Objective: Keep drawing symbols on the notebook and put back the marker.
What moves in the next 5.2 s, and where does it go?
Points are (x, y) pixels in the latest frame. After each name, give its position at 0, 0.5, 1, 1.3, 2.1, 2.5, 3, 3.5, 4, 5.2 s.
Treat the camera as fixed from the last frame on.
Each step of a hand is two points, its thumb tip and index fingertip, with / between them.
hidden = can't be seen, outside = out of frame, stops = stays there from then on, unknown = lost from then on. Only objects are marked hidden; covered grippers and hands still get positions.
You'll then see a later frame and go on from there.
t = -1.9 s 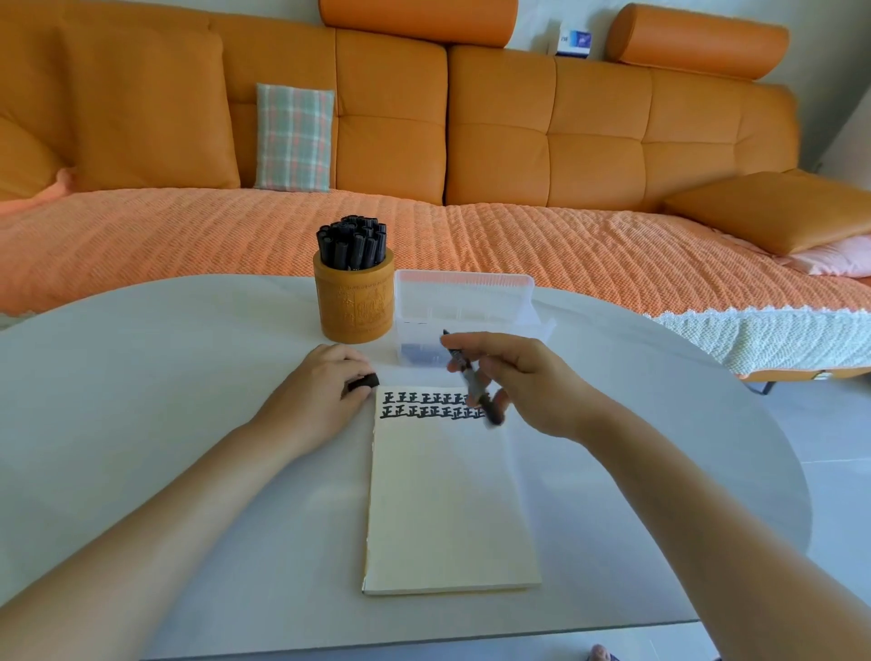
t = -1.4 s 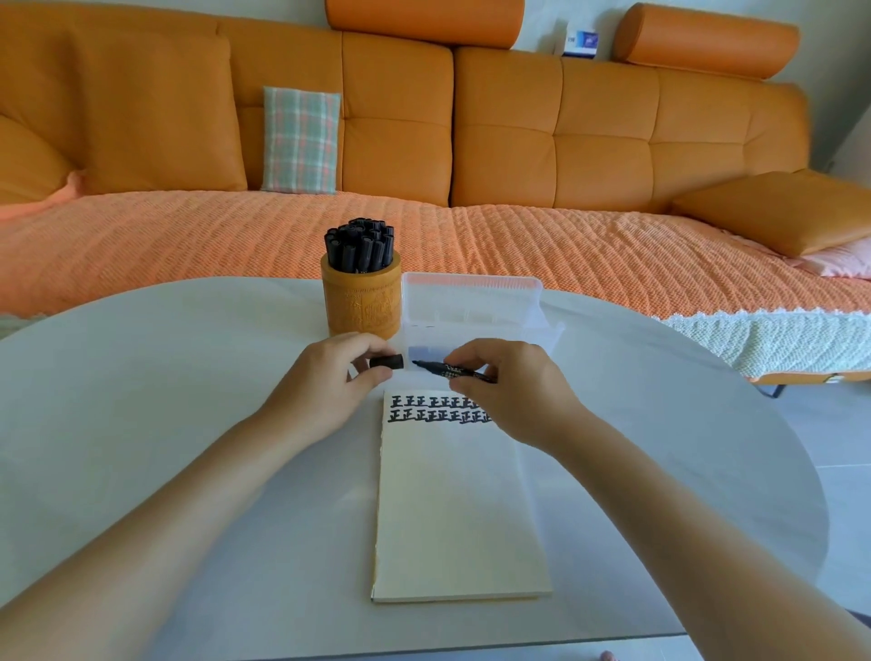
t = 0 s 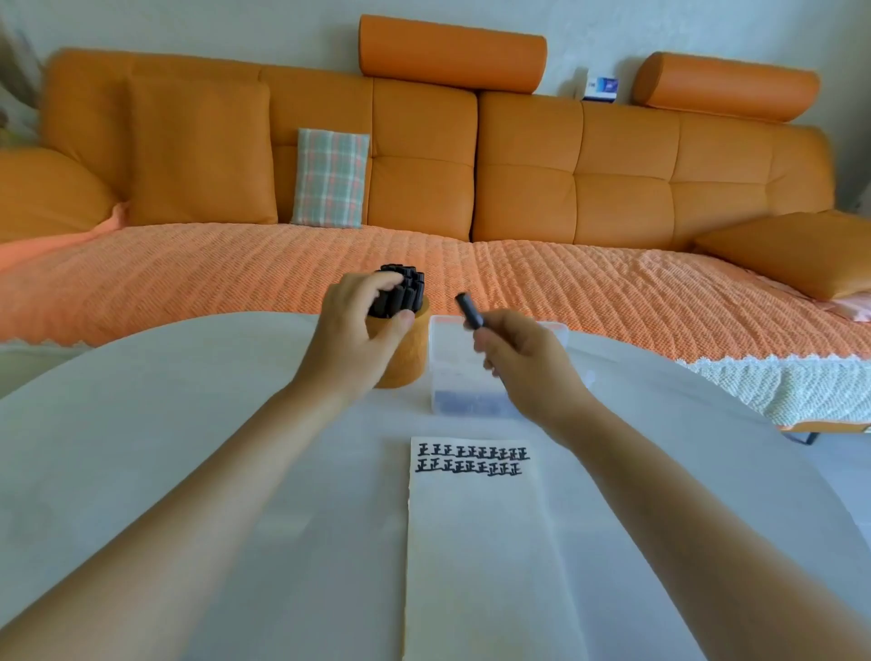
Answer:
black marker: (475, 319) (445, 256) (408, 268) (409, 285) hidden hidden hidden hidden hidden hidden
black marker: hidden hidden hidden hidden hidden hidden (463, 324) (494, 388) (475, 417) (537, 427)
black marker cap: hidden hidden hidden hidden hidden hidden hidden hidden (459, 426) (404, 440)
left hand: (413, 316)/(399, 278) (405, 299)/(388, 246) (396, 295)/(380, 243) (397, 293)/(381, 244) (391, 367)/(399, 367) (418, 412)/(428, 384) (417, 392)/(422, 369) (475, 434)/(463, 417) (466, 421)/(469, 413) (417, 428)/(406, 423)
right hand: (481, 335)/(472, 333) (450, 254)/(456, 226) (404, 277)/(403, 250) (410, 246)/(398, 231) (481, 363)/(475, 366) (464, 369)/(468, 386) (480, 317)/(468, 336) (480, 403)/(481, 392) (479, 428)/(472, 409) (558, 439)/(502, 400)

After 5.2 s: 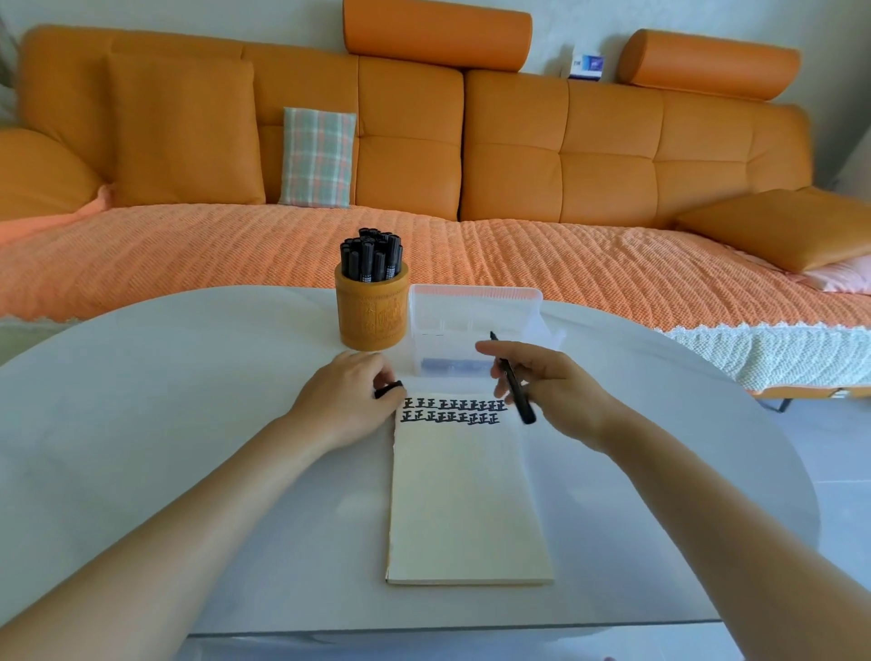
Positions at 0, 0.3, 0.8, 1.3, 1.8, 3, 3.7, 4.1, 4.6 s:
black marker: (513, 380) (558, 377) (556, 406) (556, 407) (556, 408) (433, 392) (422, 370) (414, 375) (404, 361)
black marker cap: (388, 388) (380, 383) (365, 373) (365, 373) (365, 373) (284, 336) (347, 361) (363, 370) (368, 351)
left hand: (403, 386)/(392, 382) (473, 424)/(462, 375) (497, 446)/(488, 388) (498, 445)/(489, 386) (500, 446)/(488, 387) (289, 350)/(281, 339) (370, 370)/(383, 355) (385, 378)/(403, 360) (388, 362)/(400, 361)
right hand: (533, 392)/(480, 357) (536, 376)/(515, 376) (522, 408)/(538, 414) (521, 411)/(538, 417) (520, 411)/(536, 417) (451, 377)/(410, 398) (430, 370)/(410, 357) (423, 377)/(403, 363) (423, 359)/(410, 375)

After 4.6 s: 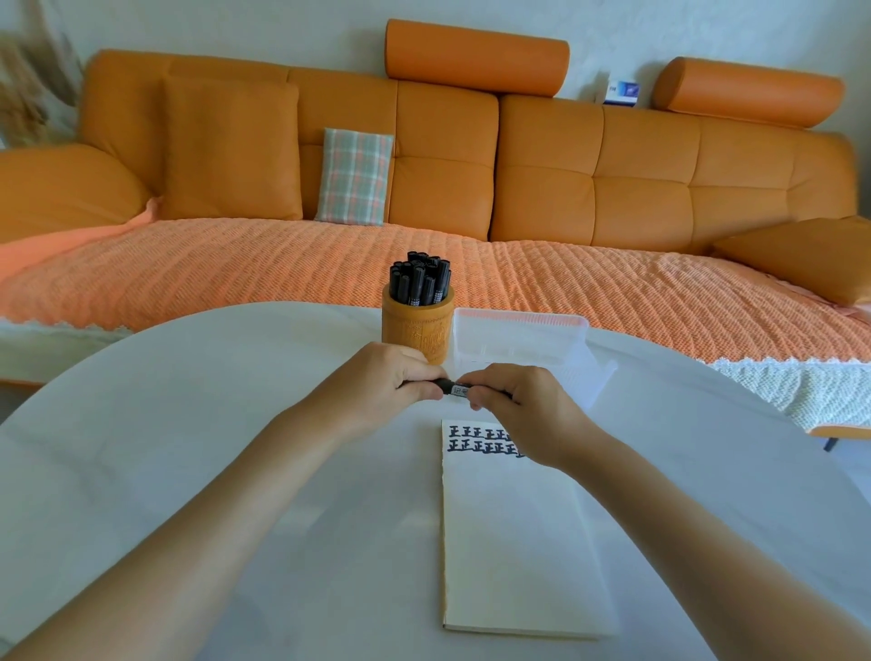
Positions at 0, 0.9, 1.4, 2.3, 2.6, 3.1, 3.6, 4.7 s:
black marker: (461, 391) (478, 242) (478, 222) (435, 220) (433, 239) (413, 265) (424, 257) (424, 257)
black marker: (510, 396) (510, 396) (510, 396) (510, 396) (510, 396) (510, 396) (510, 396) (490, 348)
left hand: (440, 390)/(452, 388) (435, 292)/(409, 241) (434, 302)/(410, 247) (423, 274)/(423, 246) (425, 280)/(407, 238) (427, 295)/(414, 243) (444, 304)/(441, 303) (484, 352)/(482, 351)
right hand: (475, 388)/(462, 405) (480, 247)/(482, 223) (476, 222)/(487, 207) (430, 226)/(439, 208) (426, 252)/(426, 237) (422, 242)/(405, 252) (501, 345)/(488, 359) (490, 347)/(489, 365)

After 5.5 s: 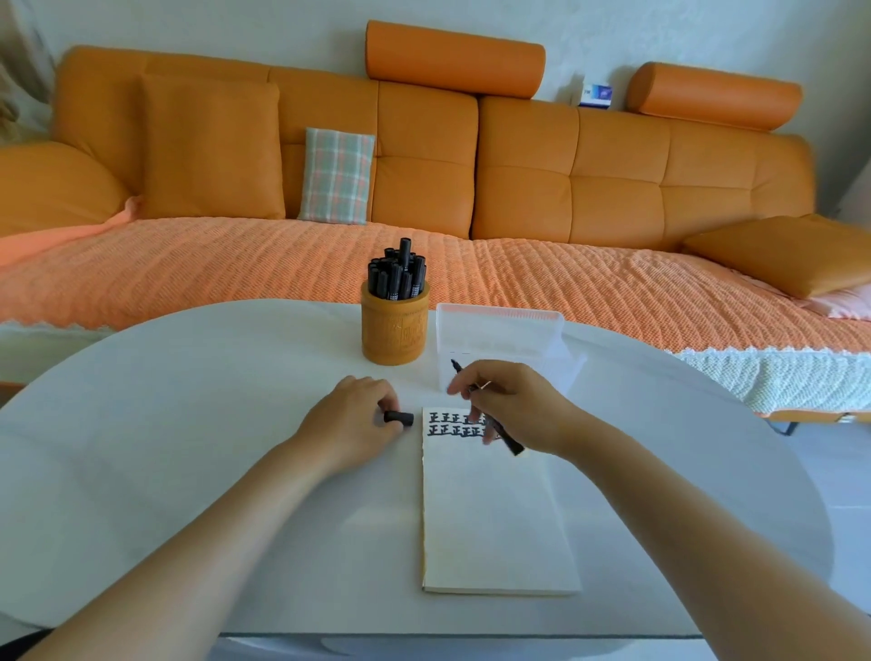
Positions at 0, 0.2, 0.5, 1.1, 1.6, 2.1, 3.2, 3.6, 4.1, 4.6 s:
black marker: (487, 409) (473, 415) (486, 423) (474, 435) (477, 436) (477, 440) (450, 391) (453, 402) (433, 404) (475, 361)
black marker cap: (399, 417) (404, 422) (407, 423) (407, 423) (407, 423) (407, 423) (399, 388) (408, 396) (413, 402) hidden
left hand: (401, 417)/(397, 410) (401, 416)/(411, 392) (438, 462)/(432, 394) (437, 462)/(431, 393) (437, 462)/(431, 393) (436, 464)/(430, 394) (396, 393)/(402, 383) (404, 400)/(414, 393) (419, 392)/(410, 418) (385, 317)/(398, 322)
right hand: (484, 392)/(450, 394) (466, 419)/(432, 381) (462, 427)/(459, 419) (447, 440)/(459, 440) (449, 441)/(461, 442) (448, 447)/(462, 447) (461, 399)/(447, 377) (458, 400)/(443, 395) (446, 399)/(433, 410) (451, 355)/(495, 379)

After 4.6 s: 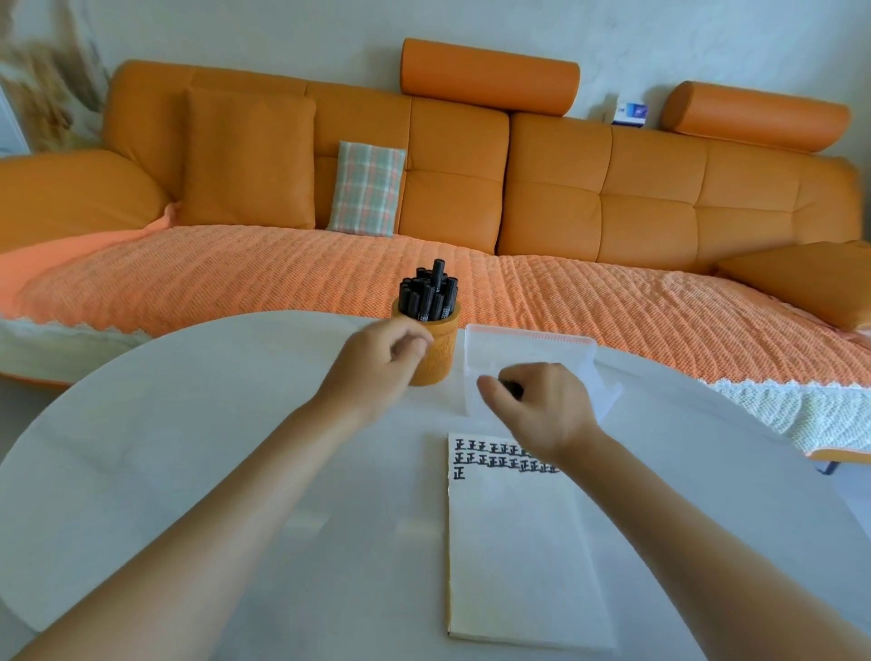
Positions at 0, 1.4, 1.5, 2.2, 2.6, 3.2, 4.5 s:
black marker: (512, 390) (463, 233) (460, 230) (468, 232) (433, 247) (410, 280) (427, 292)
left hand: (420, 338)/(433, 344) (441, 314)/(433, 278) (442, 314)/(427, 267) (438, 329)/(404, 255) (432, 329)/(399, 268) (435, 332)/(417, 286) (430, 333)/(409, 279)
right hand: (487, 381)/(531, 408) (466, 212)/(467, 206) (461, 212)/(462, 206) (474, 204)/(476, 193) (430, 231)/(441, 221) (408, 273)/(403, 254) (418, 260)/(400, 260)

